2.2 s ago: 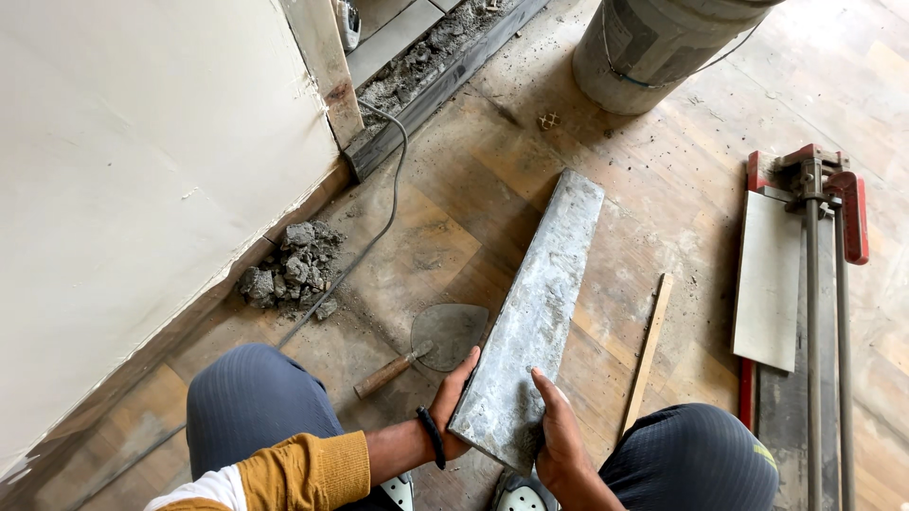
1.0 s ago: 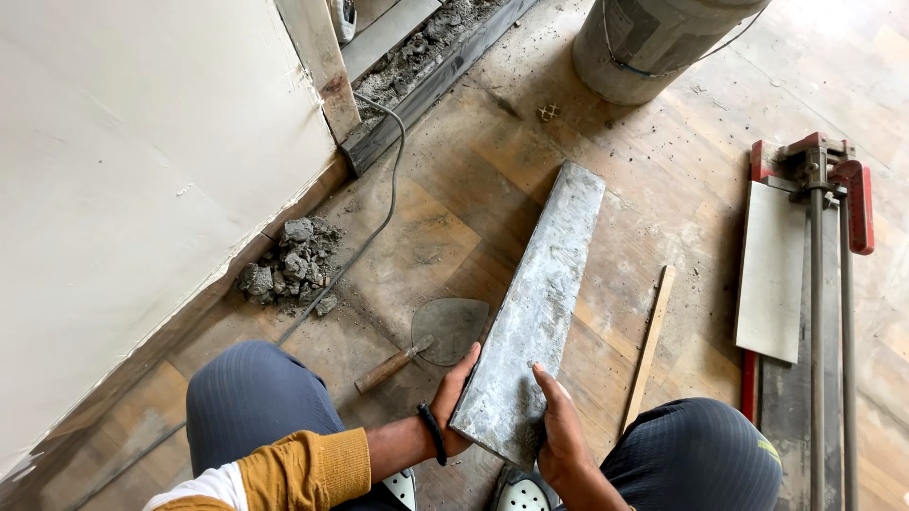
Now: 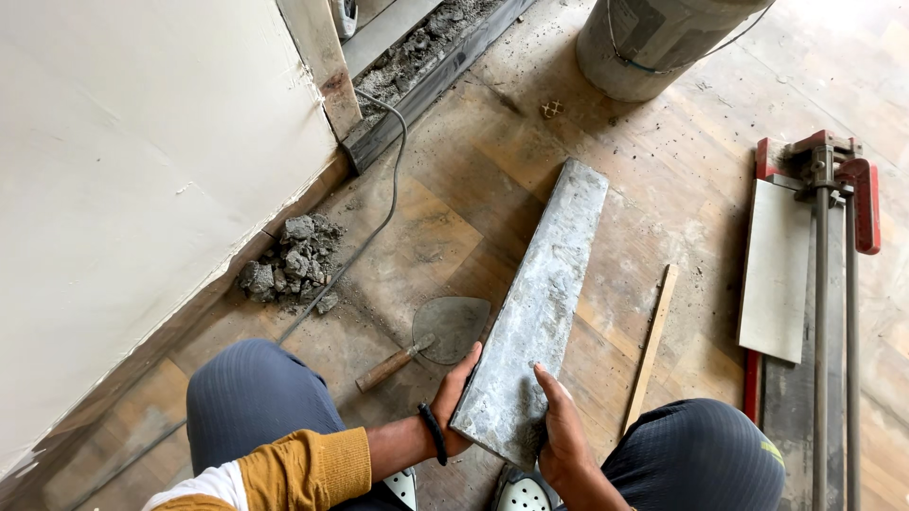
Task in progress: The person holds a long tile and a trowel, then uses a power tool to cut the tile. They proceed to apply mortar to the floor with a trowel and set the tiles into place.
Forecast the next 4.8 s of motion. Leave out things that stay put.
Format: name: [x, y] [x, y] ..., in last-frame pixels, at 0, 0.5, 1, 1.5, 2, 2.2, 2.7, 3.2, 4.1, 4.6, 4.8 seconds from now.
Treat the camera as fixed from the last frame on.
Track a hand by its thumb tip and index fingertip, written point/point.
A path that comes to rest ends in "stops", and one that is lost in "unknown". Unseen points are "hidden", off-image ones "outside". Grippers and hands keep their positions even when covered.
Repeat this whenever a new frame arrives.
left hand: [478, 341]/[520, 356] [476, 343]/[518, 358] [476, 345]/[519, 357] [481, 347]/[525, 362] [487, 354]/[528, 367] [490, 349]/[536, 363] [489, 357]/[527, 374] [488, 358]/[531, 377] [479, 352]/[522, 372] stops
right hand: [542, 368]/[528, 377] [541, 370]/[533, 381] [542, 369]/[529, 375] [554, 369]/[543, 377] [558, 368]/[543, 378] [558, 370]/[545, 379] [554, 375]/[547, 384] [552, 374]/[537, 381] [543, 373]/[532, 383] [543, 375]/[532, 377] [540, 371]/[527, 376]

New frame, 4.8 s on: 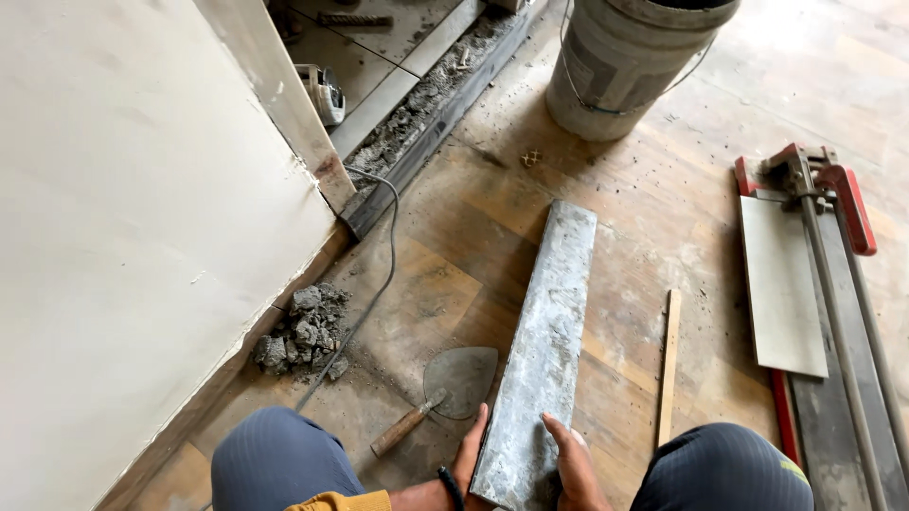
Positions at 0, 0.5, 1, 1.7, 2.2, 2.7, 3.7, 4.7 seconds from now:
right hand: [550, 415]/[539, 421] [550, 418]/[548, 422] [550, 418]/[547, 419] [550, 416]/[550, 420] [553, 416]/[548, 417] [551, 415]/[550, 420] [554, 453]/[544, 446] [556, 423]/[550, 423]

